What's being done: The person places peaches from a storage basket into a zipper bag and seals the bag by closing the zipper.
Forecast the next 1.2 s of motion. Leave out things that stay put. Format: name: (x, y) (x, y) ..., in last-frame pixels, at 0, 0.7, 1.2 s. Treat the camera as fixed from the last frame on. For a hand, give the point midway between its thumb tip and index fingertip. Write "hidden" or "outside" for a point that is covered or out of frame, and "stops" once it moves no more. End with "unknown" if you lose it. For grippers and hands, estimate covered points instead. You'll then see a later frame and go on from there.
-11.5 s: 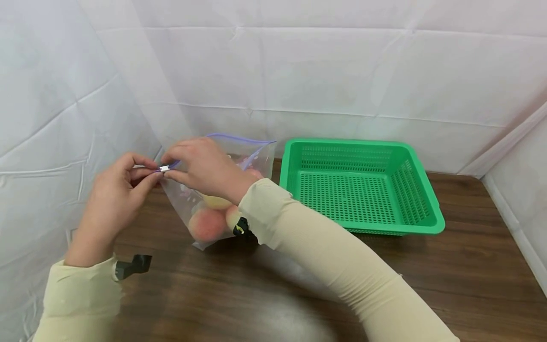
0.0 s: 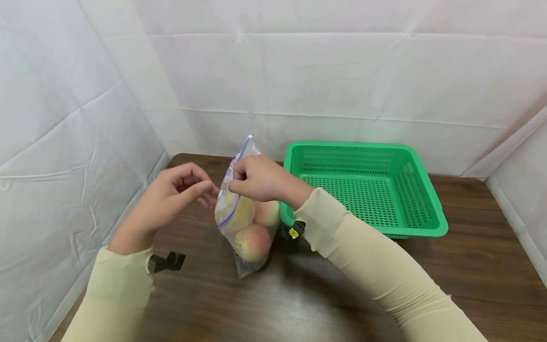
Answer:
left hand: (210, 187) (236, 168) (220, 167)

